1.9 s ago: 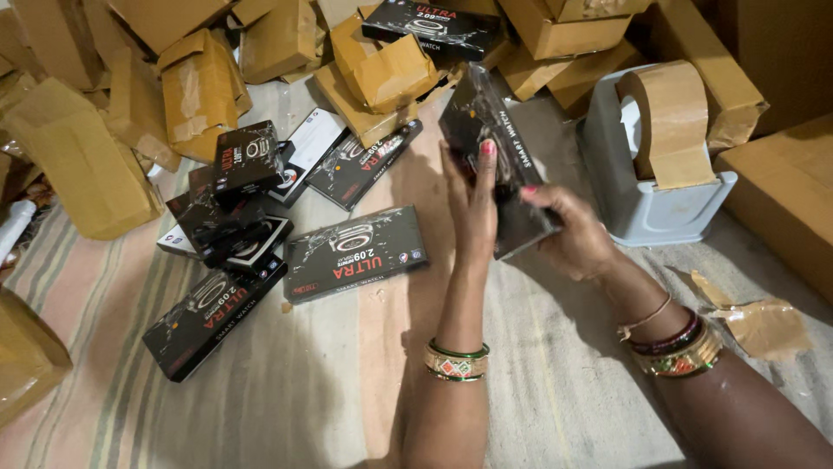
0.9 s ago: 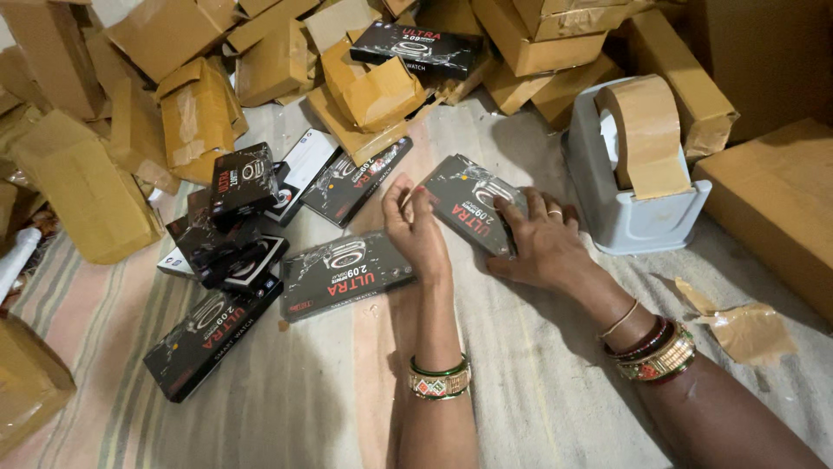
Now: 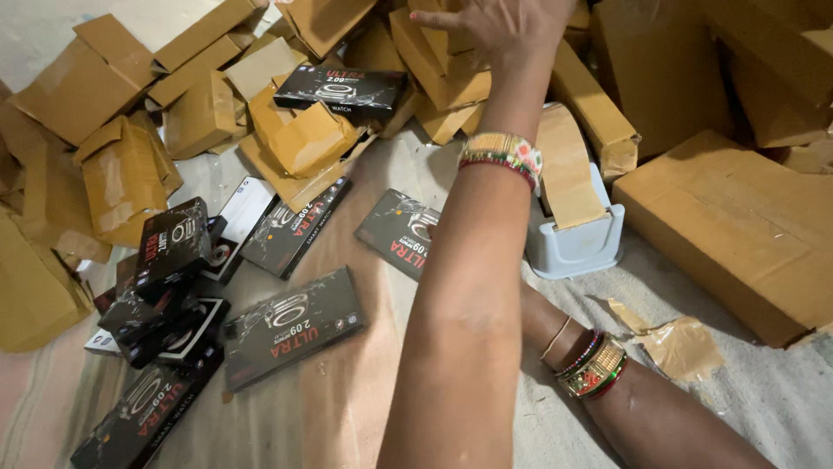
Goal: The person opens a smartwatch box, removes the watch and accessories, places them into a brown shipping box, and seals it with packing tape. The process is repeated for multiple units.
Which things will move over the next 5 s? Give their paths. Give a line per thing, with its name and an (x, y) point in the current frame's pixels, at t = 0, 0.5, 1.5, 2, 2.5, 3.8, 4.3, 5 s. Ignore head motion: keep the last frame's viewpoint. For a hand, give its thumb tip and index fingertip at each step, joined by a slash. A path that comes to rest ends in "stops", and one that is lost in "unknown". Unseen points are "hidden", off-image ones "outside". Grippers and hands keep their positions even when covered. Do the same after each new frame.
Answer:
taped brown cardboard box: (325, 18) (333, 32) (391, 214) (406, 211) (360, 191) hidden hidden hidden
taped yellowish cardboard box: hidden hidden (303, 74) (303, 74) (303, 74) (325, 60) (289, 136) (343, 259)
left hand: outside (345, 18)/(273, 29) (420, 277)/(324, 217) (402, 257)/(369, 223) (368, 274)/(329, 205) (340, 232)/(333, 220) (320, 227)/(317, 213) (341, 254)/(332, 223)
right hand: (439, 309)/(442, 238) (428, 300)/(439, 230) (439, 313)/(442, 233) (425, 264)/(463, 204) (420, 257)/(450, 180) (387, 65)/(412, 57) (354, 136)/(363, 113) (411, 286)/(414, 234)

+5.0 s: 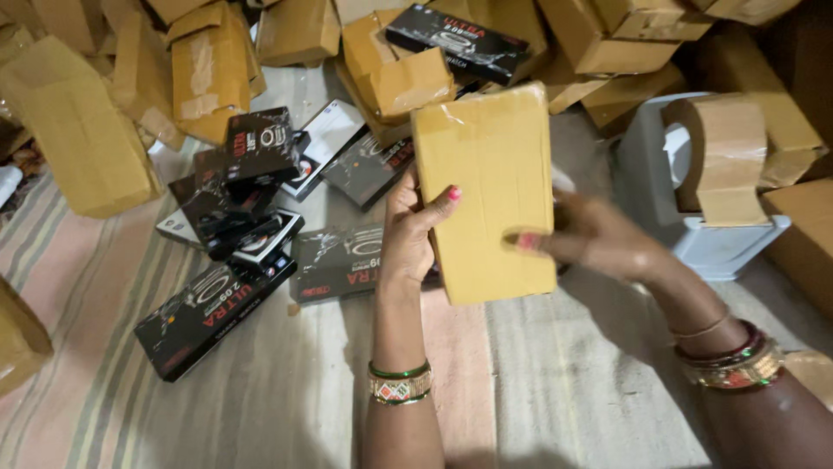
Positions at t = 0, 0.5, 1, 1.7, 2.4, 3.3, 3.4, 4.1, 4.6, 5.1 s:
taped yellowish cardboard box: (487, 193) outside hidden hidden hidden hidden hidden hidden hidden hidden
brown shipping box with loose flaps: (394, 72) (394, 72) (394, 72) (381, 127) (423, 193) (454, 204) (454, 209) (473, 217) (493, 218) (492, 215)
left hand: (455, 192)/(447, 159) (433, 169)/(429, 159) (431, 170)/(422, 162) (386, 164)/(335, 181) (330, 202)/(289, 193) (430, 217)/(428, 234) (441, 223)/(441, 230) (447, 247)/(448, 191) (443, 216)/(432, 180) (281, 208)/(251, 207)
right hand: (519, 245)/(525, 193) outside outside (407, 217)/(404, 205) (521, 174)/(534, 178) (516, 170)/(552, 171) (520, 177)/(554, 177) (498, 284)/(484, 200) (504, 255)/(510, 173) (507, 248)/(531, 204)

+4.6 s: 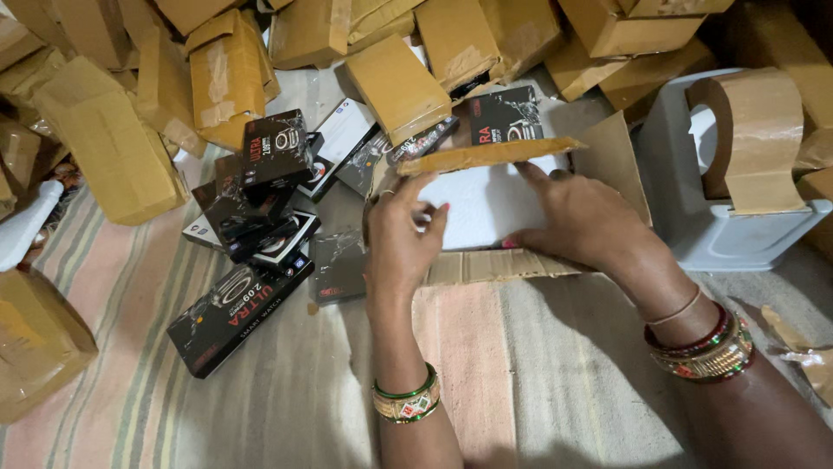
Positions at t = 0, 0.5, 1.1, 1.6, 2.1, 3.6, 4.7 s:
brown shipping box with loose flaps: (501, 206) (502, 202) (505, 202) (501, 184) (505, 161) stops
black Ultra smartwatch box: (275, 149) (275, 149) (284, 142) (286, 62) (397, 11) (559, 126) (643, 95)
white plastic watch tray: hidden hidden hidden hidden hidden (496, 193) (539, 176)
smartwatch with black strap: hidden hidden hidden hidden hidden (477, 193) (566, 190)
white paper leaflet: hidden hidden hidden hidden hidden (538, 209) (511, 304)
left hand: (448, 207)/(435, 169) (288, 205)/(260, 205) (293, 166)/(303, 166) (314, 123)/(305, 116) (433, 96)/(396, 83) (421, 191)/(440, 150) (536, 207)/(517, 156)
right hand: (514, 244)/(519, 156) (519, 236)/(544, 188) (525, 238)/(546, 188) (518, 213)/(535, 150) (572, 147)/(607, 63) (592, 132)/(563, 158) (654, 107)/(636, 62)

